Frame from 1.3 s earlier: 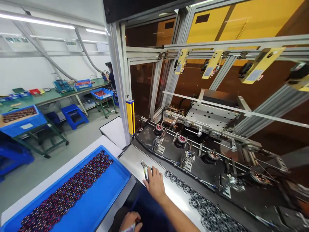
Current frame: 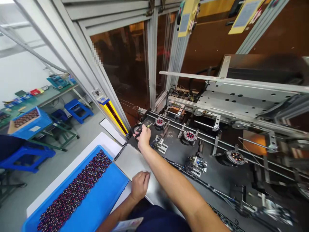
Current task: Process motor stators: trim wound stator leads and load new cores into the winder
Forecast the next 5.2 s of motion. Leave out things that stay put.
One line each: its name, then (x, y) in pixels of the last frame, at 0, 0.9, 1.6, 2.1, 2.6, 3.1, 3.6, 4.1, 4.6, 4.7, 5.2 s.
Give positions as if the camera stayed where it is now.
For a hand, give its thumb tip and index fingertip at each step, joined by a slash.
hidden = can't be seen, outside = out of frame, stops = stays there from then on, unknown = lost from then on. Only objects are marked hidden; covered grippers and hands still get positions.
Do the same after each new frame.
side cutters with green-black handles: (144, 130) (146, 130) (176, 147) (178, 147) (235, 179) (236, 177) (238, 179) outside outside outside (158, 190)
left hand: (147, 174)/(149, 176) (148, 175)/(148, 174) (150, 175)/(148, 173) (150, 175)/(148, 173) (151, 176)/(147, 175) (150, 176)/(147, 174) (150, 176)/(147, 174) (151, 177)/(146, 174) (152, 177)/(147, 175) (152, 177)/(149, 175) (155, 186)/(156, 196)
right hand: (143, 123)/(141, 124) (144, 123)/(142, 124) (178, 140)/(175, 140) (178, 141)/(174, 142) (237, 177)/(231, 175) (240, 173)/(233, 174) (242, 180)/(234, 180) outside outside outside (155, 196)/(156, 183)

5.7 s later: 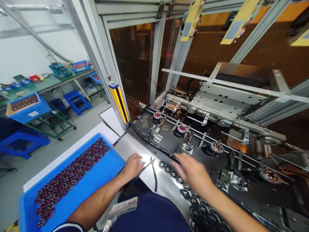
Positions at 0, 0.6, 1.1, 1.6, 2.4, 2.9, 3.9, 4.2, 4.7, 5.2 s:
red wire-wound stator: (157, 115) (157, 115) (157, 116) (157, 116) (136, 149) hidden hidden (134, 148) stops
red wire-wound stator: (182, 128) (182, 129) (182, 129) (139, 157) (137, 154) stops
copper wire-wound stator: (217, 148) (217, 148) (217, 148) (217, 148) (217, 148) (215, 148) (144, 152) (130, 157) stops
copper wire-wound stator: (270, 175) (270, 175) (270, 175) (270, 175) (270, 175) (267, 175) (235, 161) (137, 165) (136, 162) (136, 162)
bare metal stator core: hidden hidden hidden hidden hidden hidden hidden hidden (160, 167) (153, 168)
left hand: (143, 157)/(143, 158) (158, 118)/(159, 114) (160, 115)/(160, 112) (161, 114)/(161, 111) (140, 146)/(139, 145) (211, 149)/(220, 148) (149, 155)/(149, 157) (132, 158)/(132, 155) (132, 165)/(133, 160) (150, 166)/(157, 160)
right hand: (172, 161)/(170, 155) (180, 132)/(179, 128) (180, 130)/(180, 128) (138, 160)/(139, 158) (280, 179)/(273, 170) (265, 176)/(263, 172) (214, 168)/(209, 165) (134, 168)/(134, 166) (156, 167)/(158, 165) (153, 171)/(150, 164)

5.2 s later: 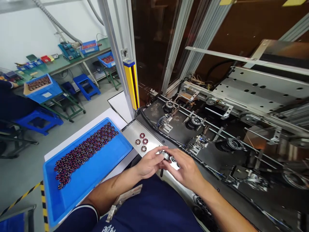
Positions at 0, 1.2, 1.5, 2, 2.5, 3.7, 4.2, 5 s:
bare metal stator core: (165, 155) (181, 177) (183, 176) (183, 177) (186, 186) (171, 102) stops
left hand: (163, 154)/(168, 149) (182, 181)/(181, 181) (182, 178)/(184, 177) (182, 181)/(186, 177) (184, 180)/(186, 176) (161, 151)/(160, 148) (160, 151)/(160, 149) (170, 172)/(172, 167)
right hand: (165, 159)/(162, 151) (207, 220)/(200, 214) (201, 218)/(191, 209) (187, 193)/(181, 192) (187, 188)/(186, 180) (172, 103)/(172, 106) (167, 104)/(169, 104) (201, 121)/(201, 115)

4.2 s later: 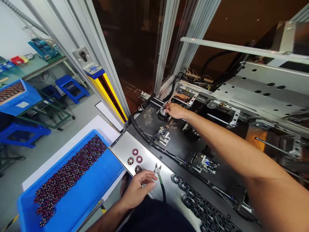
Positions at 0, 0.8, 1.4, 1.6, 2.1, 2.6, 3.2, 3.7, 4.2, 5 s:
bare metal stator core: hidden hidden outside outside outside outside (172, 222) (162, 211) (176, 225) outside
left hand: (156, 181)/(155, 174) (170, 208)/(172, 198) outside/(188, 225) (183, 231)/(183, 223) outside/(190, 220) outside/(190, 217) (170, 219)/(171, 204) (162, 210)/(163, 197) (173, 217)/(173, 207) outside/(184, 209)
right hand: (161, 111)/(163, 110) (208, 151)/(207, 141) outside outside/(191, 231) (187, 230)/(188, 219) outside outside/(184, 224) (168, 222)/(172, 209) (177, 231)/(185, 224) outside

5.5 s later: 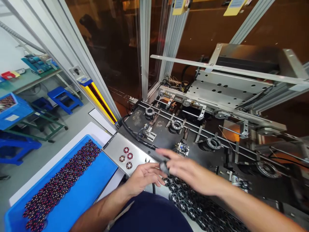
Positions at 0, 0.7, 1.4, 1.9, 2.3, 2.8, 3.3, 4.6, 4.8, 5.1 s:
bare metal stator core: (164, 168) (176, 124) stops
bare metal stator core: hidden hidden (167, 181) (166, 182) (167, 185) (195, 224) (189, 224) (208, 140) (209, 139) (213, 141)
left hand: (158, 177)/(162, 168) (154, 172)/(153, 170) (155, 180)/(154, 176) (163, 188)/(167, 181) (170, 191)/(168, 186) (194, 229)/(186, 207) (186, 224)/(187, 208) (168, 204)/(173, 199) (169, 205)/(171, 199) (172, 200)/(170, 197)
right hand: (170, 160)/(167, 169) (174, 125)/(175, 126) (172, 125)/(173, 124) (178, 122)/(179, 119) (212, 205)/(210, 195) (200, 229)/(199, 224) outside (207, 141)/(209, 142) (205, 139)/(206, 139) (214, 138)/(215, 139)

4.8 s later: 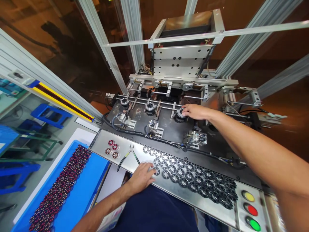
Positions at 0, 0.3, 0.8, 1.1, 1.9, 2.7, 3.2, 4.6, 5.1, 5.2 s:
bare metal stator core: (156, 171) (153, 167) (154, 183) (153, 179) (234, 116) hidden hidden (226, 121) stops
left hand: (155, 178)/(156, 173) (155, 173)/(154, 171) (149, 189)/(150, 175) (152, 186)/(151, 172) (151, 171)/(152, 155) (146, 170)/(147, 159) (142, 168)/(143, 158) (121, 155)/(120, 151) (104, 140)/(101, 139) (105, 141)/(103, 139)
right hand: (176, 114)/(178, 113) (179, 109)/(181, 110) (153, 186)/(146, 180) (156, 189)/(149, 181) (237, 117)/(231, 122) unknown

